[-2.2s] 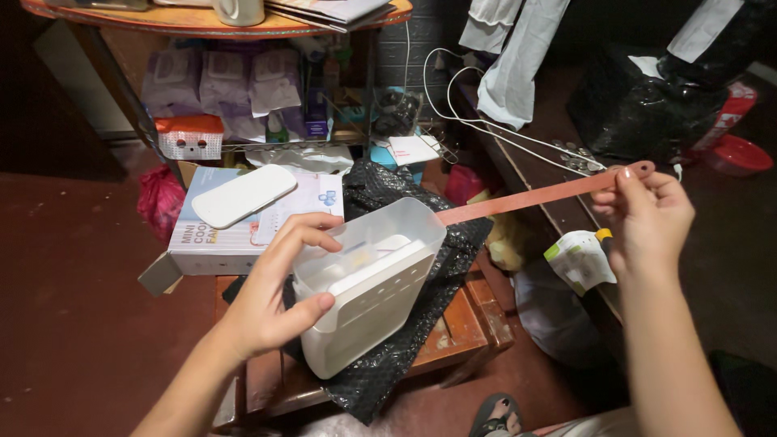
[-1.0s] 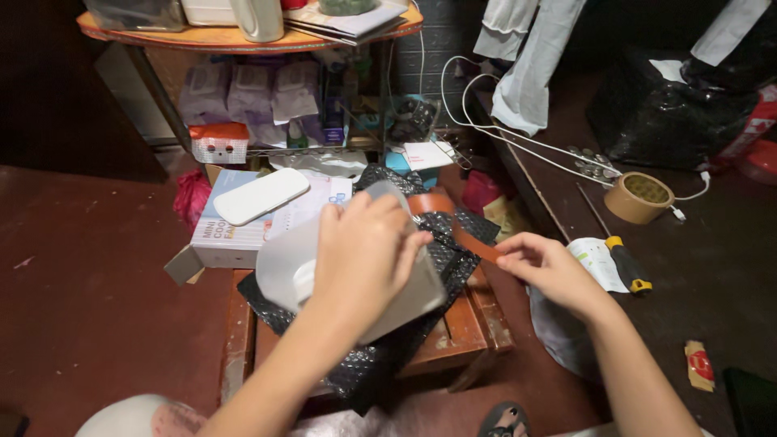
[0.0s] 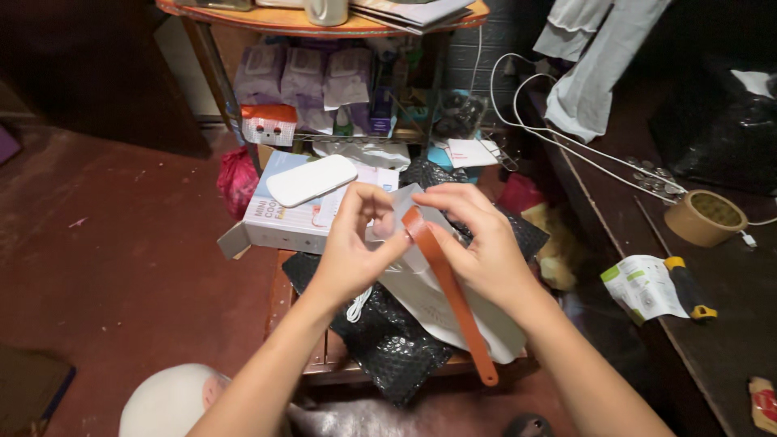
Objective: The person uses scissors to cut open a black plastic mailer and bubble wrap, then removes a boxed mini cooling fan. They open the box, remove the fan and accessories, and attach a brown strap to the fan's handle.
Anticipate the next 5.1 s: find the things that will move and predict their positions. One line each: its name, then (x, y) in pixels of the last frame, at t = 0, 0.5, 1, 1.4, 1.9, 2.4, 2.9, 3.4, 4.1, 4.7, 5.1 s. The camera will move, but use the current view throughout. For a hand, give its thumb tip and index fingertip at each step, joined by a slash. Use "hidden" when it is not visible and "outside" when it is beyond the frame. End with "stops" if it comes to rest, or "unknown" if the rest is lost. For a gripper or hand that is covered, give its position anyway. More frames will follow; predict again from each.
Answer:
white mini cooling fan with translucent tank: (443, 285) (442, 281) (438, 279) (435, 277) (437, 276) (433, 281) (433, 286) (434, 276) (430, 275) (427, 280) (425, 282)
brown leather strap: (452, 294) (366, 306) (325, 306) (391, 318) (387, 298) (381, 312) (410, 307) (406, 239) (419, 230) (412, 229) (406, 232)
left hand: (410, 237)/(390, 207) (395, 211)/(387, 213) (396, 210)/(389, 210) (393, 217)/(391, 207) (391, 212)/(390, 207) (399, 227)/(401, 214) (399, 233)/(402, 219) (397, 218)/(405, 223) (412, 239)/(401, 239) (407, 228)/(399, 224) (403, 230)/(410, 215)
right hand: (430, 227)/(420, 198) (411, 212)/(408, 201) (405, 209)/(416, 204) (409, 203)/(417, 200) (411, 206)/(414, 193) (418, 223)/(422, 209) (420, 231)/(427, 221) (447, 198)/(455, 189) (438, 221)/(426, 212) (433, 235)/(435, 234) (431, 235)/(434, 233)

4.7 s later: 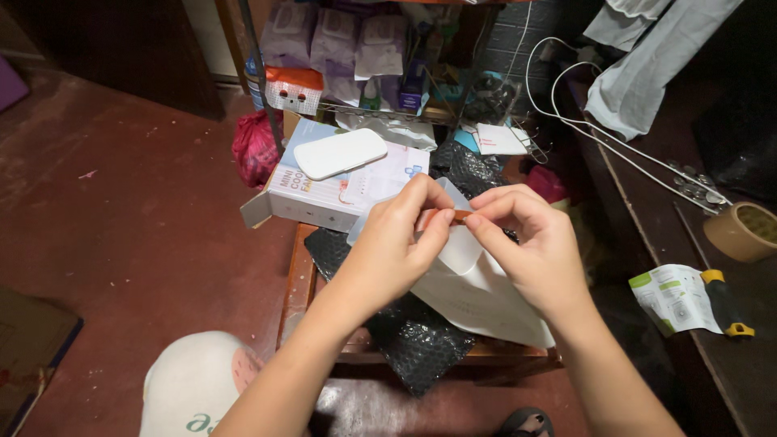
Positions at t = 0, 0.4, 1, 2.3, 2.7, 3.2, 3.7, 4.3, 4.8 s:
white mini cooling fan with translucent tank: (464, 273) (462, 275) (466, 276) (484, 291) (467, 278) (450, 274) (453, 284) (460, 281) (489, 277)
brown leather strap: (452, 217) (445, 219) (438, 217) (446, 232) (437, 230) (298, 228) (297, 253) (390, 229) (454, 214)
left hand: (449, 215)/(439, 211) (445, 218)/(452, 202) (449, 214)/(455, 196) (466, 238)/(463, 203) (444, 234)/(439, 209) (422, 225)/(411, 220) (438, 228)/(427, 208) (449, 239)/(433, 217) (416, 215)/(417, 204)
right hand: (473, 225)/(474, 224) (471, 225)/(473, 223) (470, 222)/(468, 217) (472, 226)/(470, 206) (431, 291)/(455, 192) (414, 289)/(446, 197) (417, 291)/(451, 201) (432, 293)/(471, 204) (491, 292)/(528, 191)

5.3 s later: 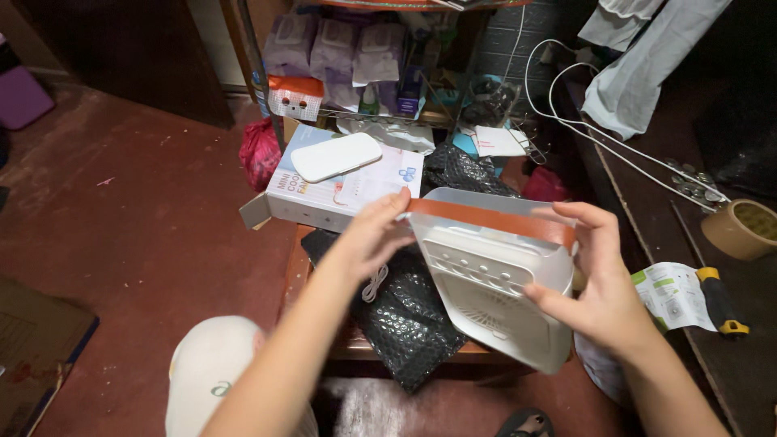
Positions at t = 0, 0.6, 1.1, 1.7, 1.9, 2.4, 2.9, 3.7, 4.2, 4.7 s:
white mini cooling fan with translucent tank: (495, 279) (479, 243) (476, 250) (480, 266) (482, 270) (481, 271) (486, 275) (489, 279) stops
brown leather strap: (492, 218) (532, 198) (546, 231) (575, 241) (605, 266) (592, 279) stops
left hand: (403, 195)/(418, 205) (440, 163)/(447, 176) (513, 209)/(497, 188) (572, 317)/(538, 220) (580, 323)/(545, 235) (581, 324)/(568, 260) (584, 319)/(589, 275) (581, 330)/(578, 277) (584, 332)/(576, 279) (588, 326)/(591, 280)
right hand: (523, 287)/(557, 207) (542, 281)/(568, 201) (573, 274)/(597, 199) (611, 262)/(593, 242) (631, 266)/(604, 265) (605, 278)/(615, 270) (601, 276)/(613, 269) (594, 270)/(609, 270) (597, 271)/(605, 265) (593, 271)/(598, 266)

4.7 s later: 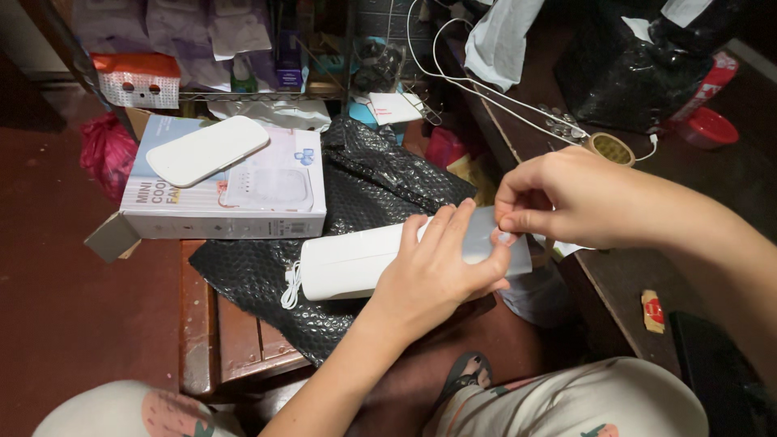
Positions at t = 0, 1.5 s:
left hand: (506, 279)/(502, 236) (497, 283)/(472, 238)
right hand: (502, 226)/(506, 219) (527, 251)/(520, 219)

